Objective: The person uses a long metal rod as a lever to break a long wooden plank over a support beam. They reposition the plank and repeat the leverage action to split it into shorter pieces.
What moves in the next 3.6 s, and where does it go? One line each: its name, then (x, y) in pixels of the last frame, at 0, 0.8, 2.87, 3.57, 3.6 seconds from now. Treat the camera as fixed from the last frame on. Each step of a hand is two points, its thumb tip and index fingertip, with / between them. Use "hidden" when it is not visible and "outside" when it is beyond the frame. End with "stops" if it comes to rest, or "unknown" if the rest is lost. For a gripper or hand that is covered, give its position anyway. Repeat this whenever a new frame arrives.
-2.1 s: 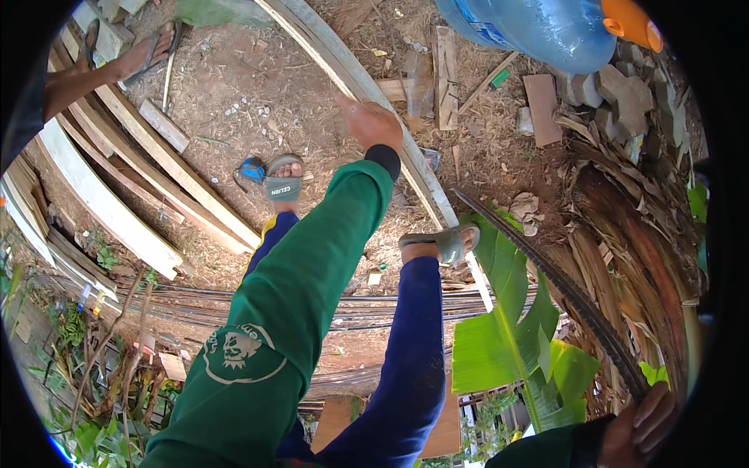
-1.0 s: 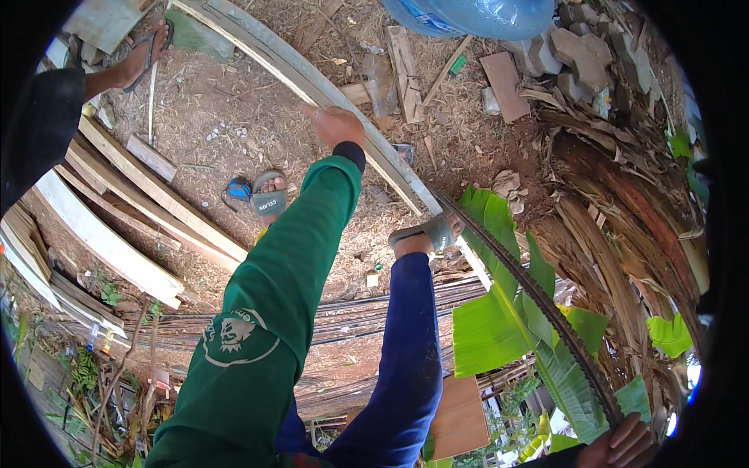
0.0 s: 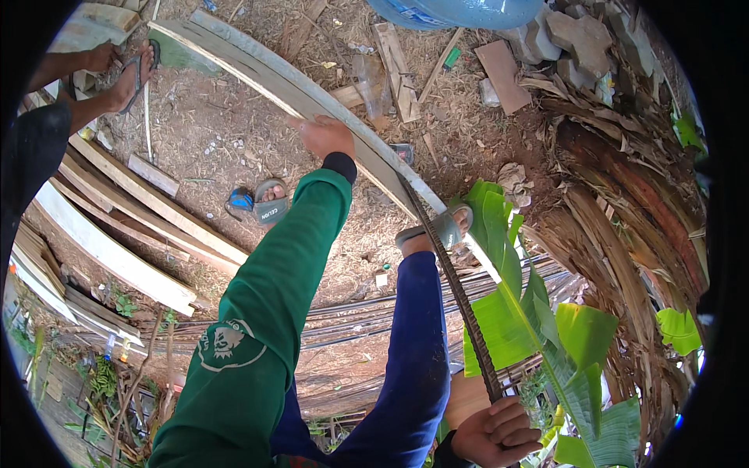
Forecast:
ribbed metal crowbar: (470, 322) (504, 296) (537, 331) (493, 366) (490, 370)
wooden plank nailed to a long beam: (365, 146) (343, 122) (362, 146) stops
left hand: (319, 117)/(286, 122) (313, 109)/(282, 108) (370, 160)/(344, 140) (356, 148)/(316, 142) (356, 147)/(317, 140)
right hand: (549, 442)/(511, 441) (598, 395)/(566, 399) (606, 409)/(584, 396) (541, 432)/(524, 417) (528, 439)/(515, 421)

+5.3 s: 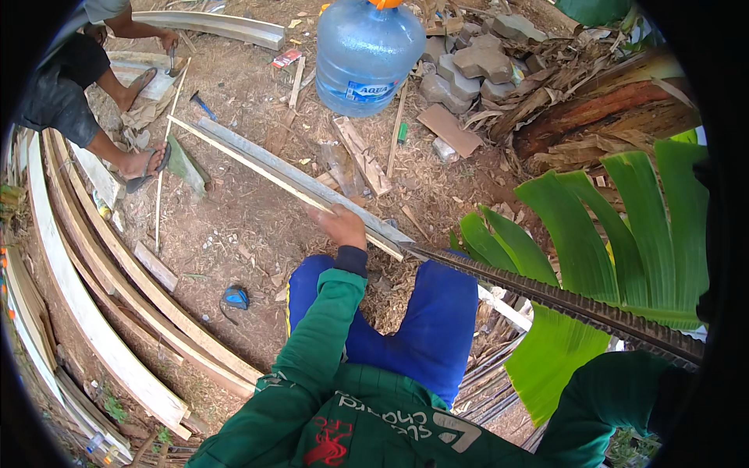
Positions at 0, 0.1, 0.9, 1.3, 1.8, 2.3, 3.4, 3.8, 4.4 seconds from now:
ribbed metal crowbar: hidden (584, 274) (535, 361) (533, 325) (645, 303) hidden outside outside hidden
wooden plank nailed to a long beam: (345, 211) (344, 211) (248, 215) (387, 233) (323, 227) (414, 237) (421, 274) (450, 289) (436, 395)
left hand: (333, 206)/(305, 202) (334, 208)/(307, 205) (256, 136)/(294, 85) (231, 154)/(239, 150) (307, 185)/(309, 188) (382, 225)/(376, 221) (323, 244)/(356, 234) (322, 238)/(349, 240) (264, 416)/(274, 405)

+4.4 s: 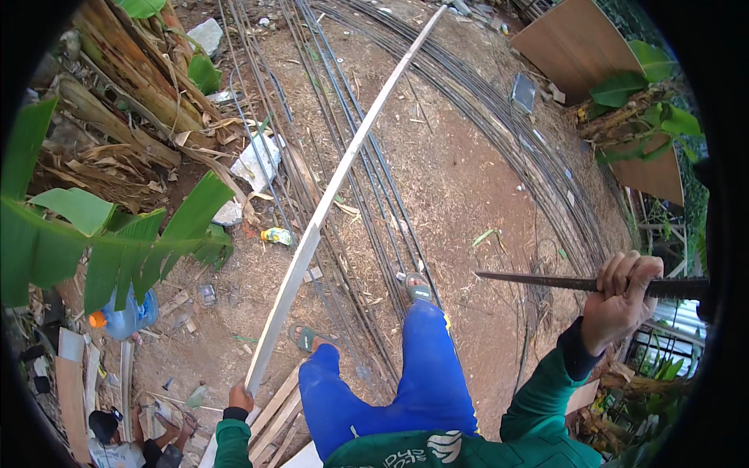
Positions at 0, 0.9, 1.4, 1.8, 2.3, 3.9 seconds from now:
ribbed metal crowbar: (591, 284) (608, 206) (586, 302) (557, 313) (553, 322) (567, 303)
wooden plank nailed to a long beam: (298, 269) (450, 304) (485, 314) (489, 313) (488, 313) (487, 298)
left hand: (250, 393)/(248, 386) (448, 396)/(443, 390) (488, 373)/(483, 369) (493, 364)/(488, 360) (493, 356)/(487, 352) (493, 358)/(491, 356)
right hand: (657, 262)/(633, 280) (657, 169)/(650, 189) (655, 282)/(647, 282) (607, 301)/(599, 302) (587, 327)/(586, 317) (593, 315)/(589, 307)

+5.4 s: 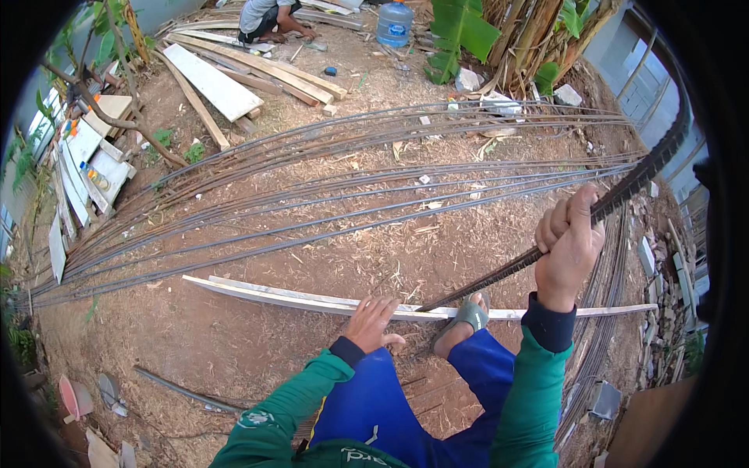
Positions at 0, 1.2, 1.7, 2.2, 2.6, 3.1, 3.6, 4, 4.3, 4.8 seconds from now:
ribbed metal crowbar: (532, 255) (535, 234) (539, 244) (543, 255) (529, 332) (531, 319) (503, 368) (526, 343) (521, 224) (551, 285)
wooden plank nailed to a long beam: (357, 307) (380, 317) (382, 312) (380, 313) (381, 318) (383, 315) (383, 318) (390, 316) (384, 312) (382, 313)
left hand: (404, 340)/(393, 305) (406, 334)/(398, 325) (406, 327)/(396, 319) (404, 331)/(397, 321) (400, 337)/(395, 328) (378, 313)/(365, 302) (377, 319)/(362, 316) (393, 320)/(378, 315) (409, 328)/(399, 318) (404, 331)/(400, 320)
right hand: (593, 185)/(576, 223) (592, 157)/(583, 184) unknown

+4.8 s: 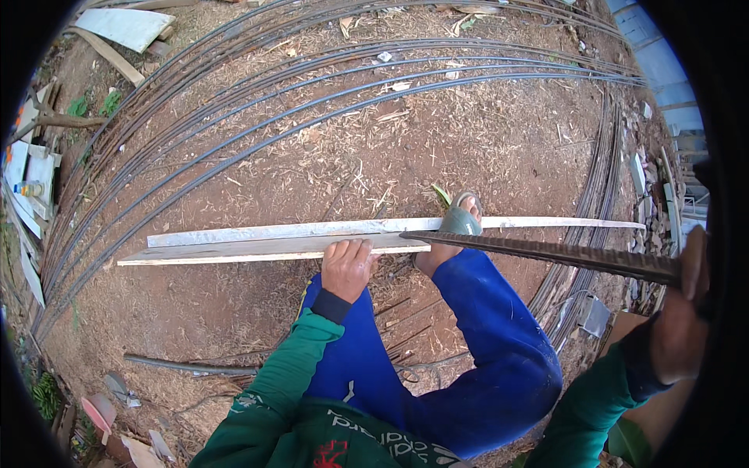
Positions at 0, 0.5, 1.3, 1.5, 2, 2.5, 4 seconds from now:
ribbed metal crowbar: (609, 261) (562, 314) (498, 366) (482, 382) (494, 415) (531, 390) hidden
wooden plank nailed to a long beam: (345, 236) (347, 242) (345, 243) (347, 247) (335, 242) (337, 244) (343, 265)
left hand: (376, 256)/(369, 244) (373, 261)/(366, 250) (344, 255)/(319, 254) (341, 264)/(321, 261) (324, 256)/(306, 240) (333, 273)/(315, 254) (391, 291)/(369, 262)

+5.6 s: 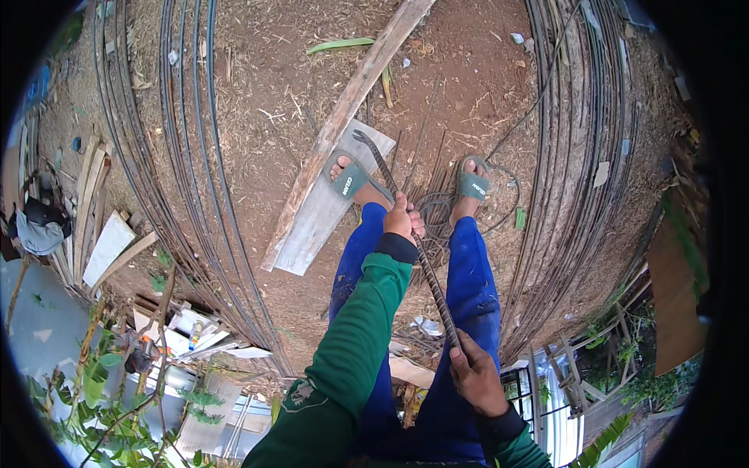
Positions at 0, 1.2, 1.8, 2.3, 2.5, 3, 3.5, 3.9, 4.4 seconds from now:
ribbed metal crowbar: (421, 257) (415, 249) (403, 256) (451, 216) (425, 246) (451, 219) (410, 255) (454, 217) (415, 243)
left hand: (396, 191)/(408, 206) (375, 186)/(391, 201) (360, 186)/(376, 197) (401, 170)/(410, 189) (377, 182)/(387, 202) (403, 171)/(412, 189) (382, 179)/(388, 199) (404, 170)/(412, 188) (380, 183)/(378, 203)
right hand: (453, 349)/(451, 333) (453, 320)/(448, 311) (440, 335)/(437, 322) (504, 259)/(500, 252) (475, 302)/(472, 292) (502, 264)/(498, 257) (451, 316)/(451, 300) (503, 258)/(500, 252) (463, 308)/(462, 294)

